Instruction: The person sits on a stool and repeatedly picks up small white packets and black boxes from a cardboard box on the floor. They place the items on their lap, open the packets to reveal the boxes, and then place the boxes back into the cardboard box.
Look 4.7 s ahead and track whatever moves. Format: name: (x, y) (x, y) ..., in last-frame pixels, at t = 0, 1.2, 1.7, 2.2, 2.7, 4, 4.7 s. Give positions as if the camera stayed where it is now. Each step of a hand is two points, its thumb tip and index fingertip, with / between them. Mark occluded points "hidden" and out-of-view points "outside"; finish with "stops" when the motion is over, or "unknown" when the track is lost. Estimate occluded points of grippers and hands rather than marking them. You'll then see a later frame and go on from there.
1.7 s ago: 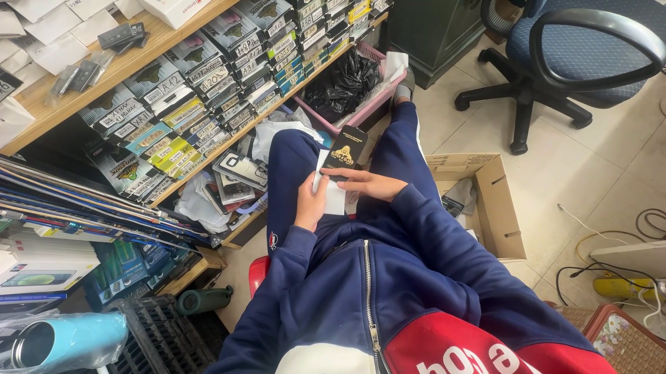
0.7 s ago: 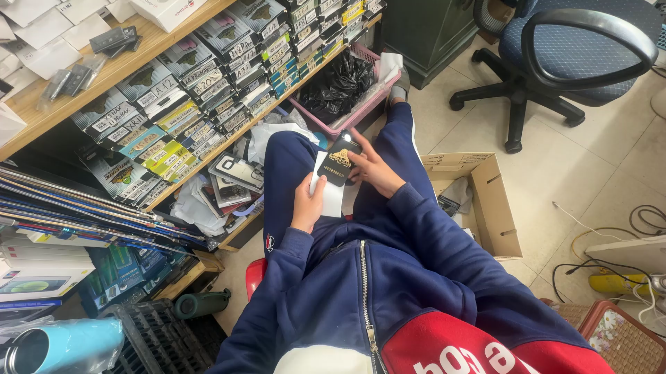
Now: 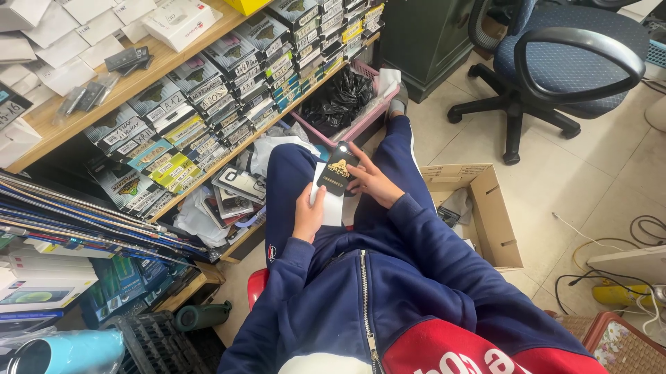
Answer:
black screen protector with gold logo: (338, 169) (328, 159) (339, 168) (337, 167) (325, 163) (339, 168) (343, 172)
right hand: (346, 169)/(349, 146) (338, 194)/(325, 191) (350, 165)/(353, 142) (340, 180)/(331, 167) (335, 192)/(323, 182) (333, 195)/(319, 186) (334, 191)/(322, 180)

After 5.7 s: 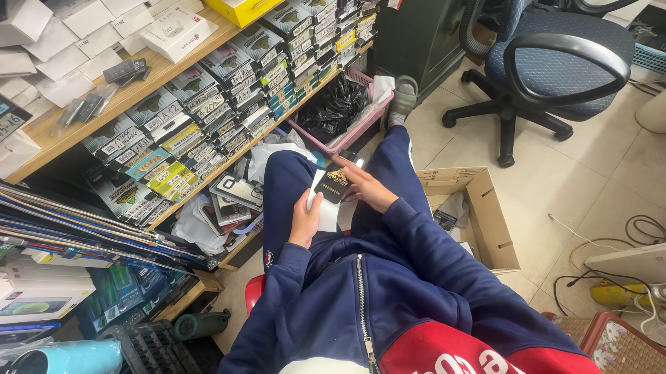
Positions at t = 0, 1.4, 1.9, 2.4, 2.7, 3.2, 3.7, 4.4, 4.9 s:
black screen protector with gold logo: (338, 179) (338, 173) (332, 164) (342, 163) (341, 173) (356, 145) (348, 156) (349, 158) (344, 162)
white paper sleeves: (326, 209) (327, 206) (323, 202) (333, 205) (342, 213) (341, 204) stops
right hand: (342, 169)/(334, 161) (346, 169)/(340, 157) (335, 194)/(324, 190) (348, 168)/(345, 162) (347, 172)/(343, 172) (357, 153)/(357, 156) (351, 161)/(349, 166) (347, 162)/(344, 155) (346, 170)/(347, 143)

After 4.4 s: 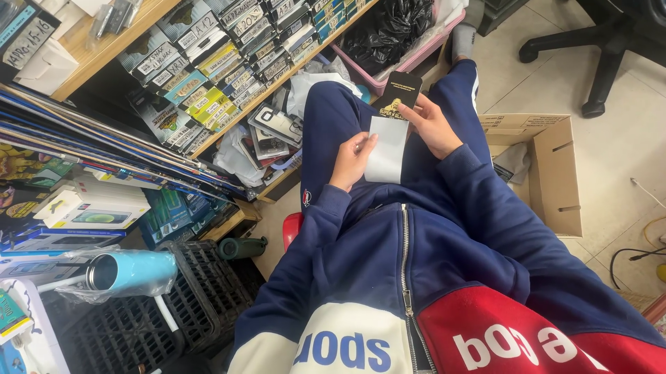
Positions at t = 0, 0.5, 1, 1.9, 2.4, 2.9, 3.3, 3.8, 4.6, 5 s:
white paper sleeves: (386, 150) (383, 151) (382, 133) (493, 78) (534, 190) (504, 209) (501, 207) (498, 209) stops
right hand: (393, 104)/(391, 96) (391, 114)/(396, 82) (399, 108)/(403, 83) (516, 78)/(521, 70) (554, 189)/(564, 188) (517, 215)/(527, 208) (494, 213)/(520, 206) (492, 208)/(531, 214) (507, 202)/(519, 216) (500, 206)/(517, 216)

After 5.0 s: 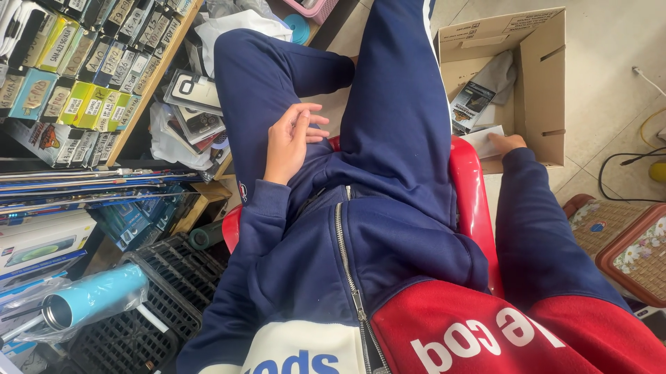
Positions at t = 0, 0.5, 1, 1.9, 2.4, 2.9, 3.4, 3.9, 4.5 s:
white paper sleeves: (482, 141) (480, 140) (497, 130) (367, 138) (286, 119) (285, 125) (288, 125) (288, 126) (295, 124)
silver and black screen protector box: (469, 105) (469, 105) (469, 105) (469, 105) (469, 105) (467, 101) (460, 89) (465, 92) (512, 47)
left hand: (305, 112)/(321, 110) (304, 113)/(319, 110) (305, 112)/(321, 110) (357, 139)/(387, 131) (285, 105)/(303, 93) (287, 103)/(301, 98) (290, 103)/(303, 99) (288, 104)/(302, 100) (294, 104)/(307, 95)
right hand: (486, 136)/(506, 142) (485, 136)/(497, 135) (510, 119)/(519, 112) (377, 112)/(361, 103) (473, 115)/(484, 115) (456, 116)/(459, 114) (438, 121)/(449, 109) (439, 126)/(443, 115) (507, 62)/(516, 62)

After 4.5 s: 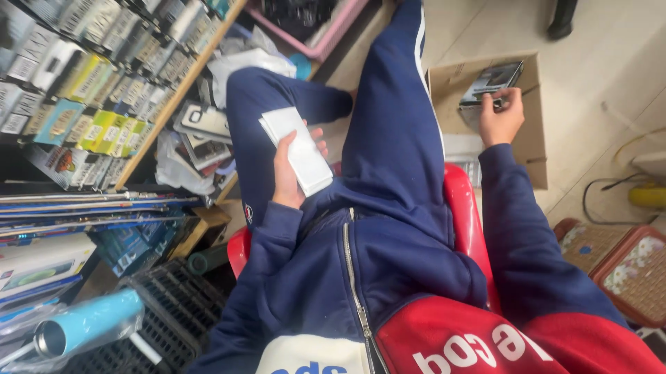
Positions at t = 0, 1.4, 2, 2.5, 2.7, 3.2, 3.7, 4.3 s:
white paper sleeves: (297, 151) (273, 142) (261, 142) (254, 142) (253, 141) (277, 118) (277, 119) hidden
silver and black screen protector box: (491, 84) (300, 102) (282, 107) (271, 137) (272, 141) (292, 132) (285, 135) (281, 127)
left hand: (296, 132)/(307, 124) (247, 133)/(238, 131) (235, 133)/(228, 132) (237, 127)/(218, 132) (243, 124)/(215, 131) (295, 118)/(270, 101) (296, 116)/(262, 102) (296, 119)/(271, 97)
right hand: (488, 97)/(495, 97) (319, 130)/(328, 110) (320, 129)/(326, 107) (305, 151)/(295, 134) (306, 149)/(292, 132) (314, 130)/(303, 105) (311, 119)/(298, 98) (342, 72)/(337, 74)

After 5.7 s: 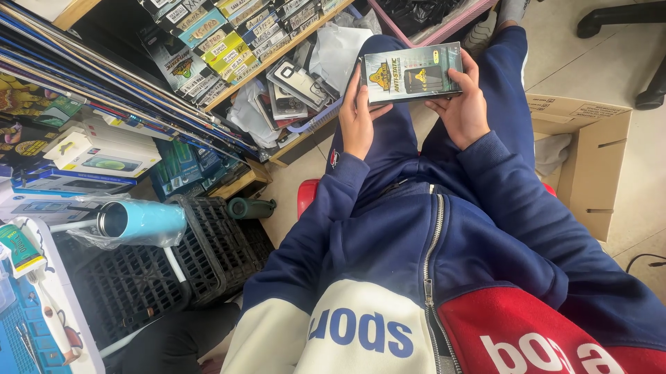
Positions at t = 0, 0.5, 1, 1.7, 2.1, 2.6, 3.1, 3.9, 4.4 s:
silver and black screen protector box: (412, 73) (407, 76) (411, 78) (415, 77) (415, 76) (415, 77) (415, 78) (416, 79) (488, 57)
left hand: (362, 88)/(359, 65) (358, 85)/(349, 65) (355, 94)/(360, 80) (366, 86)/(366, 74) (361, 86)/(361, 77) (362, 87)/(369, 82) (371, 86)/(374, 86) (376, 86)/(378, 91) (373, 96)/(382, 94)
right hand: (451, 73)/(455, 50) (445, 74)/(451, 50) (449, 74)/(452, 53) (453, 74)/(452, 57) (454, 73)/(453, 55) (453, 73)/(449, 56) (450, 75)/(448, 57) (451, 75)/(453, 57) (526, 55)/(537, 45)

